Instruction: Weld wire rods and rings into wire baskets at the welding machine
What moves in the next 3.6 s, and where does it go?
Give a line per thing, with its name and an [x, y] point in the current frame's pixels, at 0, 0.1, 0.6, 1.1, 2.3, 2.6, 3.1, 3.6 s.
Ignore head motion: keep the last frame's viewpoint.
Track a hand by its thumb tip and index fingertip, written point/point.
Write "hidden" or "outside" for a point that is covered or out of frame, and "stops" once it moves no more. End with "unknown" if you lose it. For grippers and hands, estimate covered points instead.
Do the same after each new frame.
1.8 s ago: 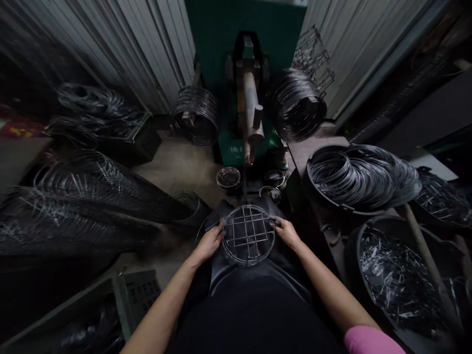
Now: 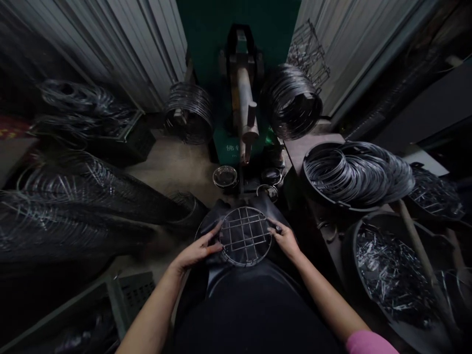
large wire ring: [246, 237] [245, 238] [240, 225] [242, 227] [254, 257] [241, 240] [246, 238] [247, 237]
left hand: [223, 245]/[222, 223] [225, 255]/[222, 223] [210, 233]/[196, 211] [224, 231]/[214, 208] [236, 237]/[240, 234] [224, 217]/[224, 215] [227, 228]/[225, 215] [227, 233]/[226, 220]
right hand: [268, 229]/[266, 220] [268, 229]/[266, 220] [278, 221]/[274, 217] [273, 213]/[267, 211] [279, 223]/[268, 214] [267, 217]/[259, 216] [268, 221]/[263, 213] [267, 223]/[264, 216]

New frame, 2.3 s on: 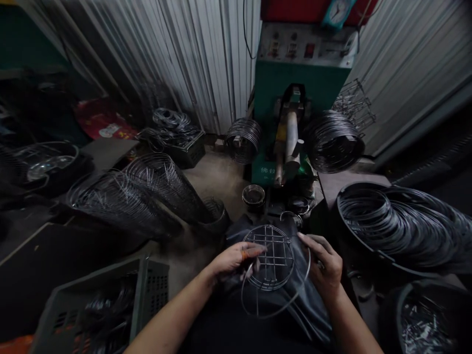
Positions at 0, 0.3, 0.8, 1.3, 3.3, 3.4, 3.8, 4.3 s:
round wire grid basket: [268, 257] [265, 253] [267, 255] [267, 255] [268, 217] [269, 211] [278, 213] [284, 215]
large wire ring: [276, 273] [263, 255] [266, 256] [267, 256] hidden hidden hidden hidden
left hand: [261, 249]/[264, 250] [253, 229]/[251, 227] [252, 240]/[251, 228] [250, 246]/[251, 233] [266, 233]/[262, 202] [265, 228]/[261, 199] [272, 221]/[274, 202] [274, 221]/[276, 202]
right hand: [306, 247]/[297, 234] [292, 240]/[285, 237] [291, 247]/[287, 237] [290, 248]/[287, 240] unknown

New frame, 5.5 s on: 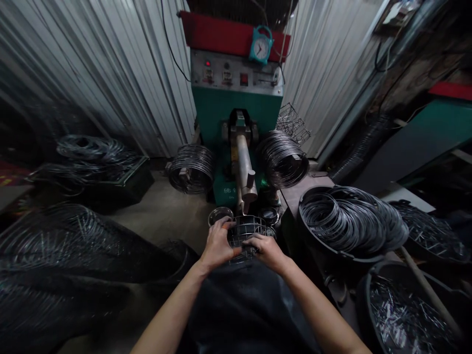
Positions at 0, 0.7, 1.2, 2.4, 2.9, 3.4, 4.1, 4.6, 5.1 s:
round wire grid basket: [248, 237] [244, 235] [243, 226] [241, 221] [241, 216] [239, 231] [247, 247] [247, 244] [242, 235]
left hand: [238, 246]/[236, 224] [237, 238]/[235, 218] [240, 229]/[234, 211] [241, 216]/[233, 201] [229, 234]/[215, 206] [225, 247]/[211, 215] [241, 260]/[241, 237] [241, 254]/[235, 232] [236, 242]/[233, 220]
right hand: [253, 250]/[241, 244] [254, 241]/[241, 236] [254, 230]/[242, 226] [282, 262]/[281, 257] [296, 258]/[295, 255] [292, 266]/[290, 260] [257, 251]/[255, 249] [252, 257]/[246, 252] [251, 242]/[241, 238]

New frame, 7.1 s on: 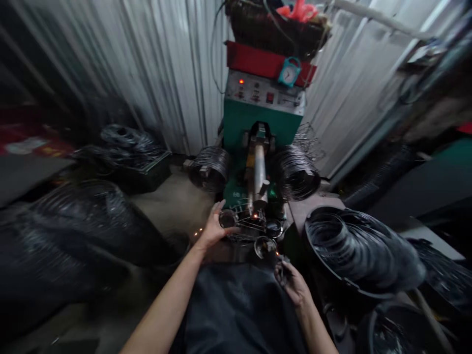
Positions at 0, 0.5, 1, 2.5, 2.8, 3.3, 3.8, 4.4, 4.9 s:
round wire grid basket: [247, 228] [246, 229] [253, 256] [246, 231] [249, 226] [250, 222] [245, 224] [251, 250] [256, 251]
right hand: [282, 261]/[284, 261] [285, 276]/[284, 270] [263, 272]/[261, 264] [254, 234]/[248, 228] [274, 251]/[270, 247] unknown

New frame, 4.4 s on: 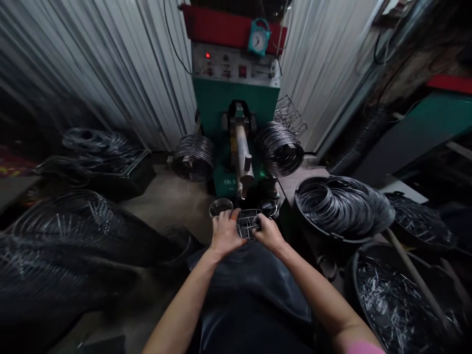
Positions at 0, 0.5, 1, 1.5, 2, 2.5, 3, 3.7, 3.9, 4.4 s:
round wire grid basket: [246, 225] [251, 226] [246, 224] [246, 226] [243, 224] [242, 217] [240, 214] [240, 210] [243, 210] [238, 207]
left hand: [244, 236]/[240, 209] [247, 236]/[242, 209] [241, 233]/[237, 206] [241, 234]/[237, 207] [240, 232]/[235, 205] [236, 221]/[235, 197] [240, 216]/[234, 193] [241, 209]/[234, 189] [242, 209]/[233, 188] [240, 203]/[232, 182]
right hand: [254, 231]/[252, 226] [256, 233]/[249, 229] [250, 233]/[242, 225] [252, 237]/[242, 231] [247, 232]/[241, 231] [247, 222]/[240, 219] [247, 216]/[241, 214] [248, 210]/[241, 207] [252, 211]/[253, 203] [275, 237]/[276, 237]

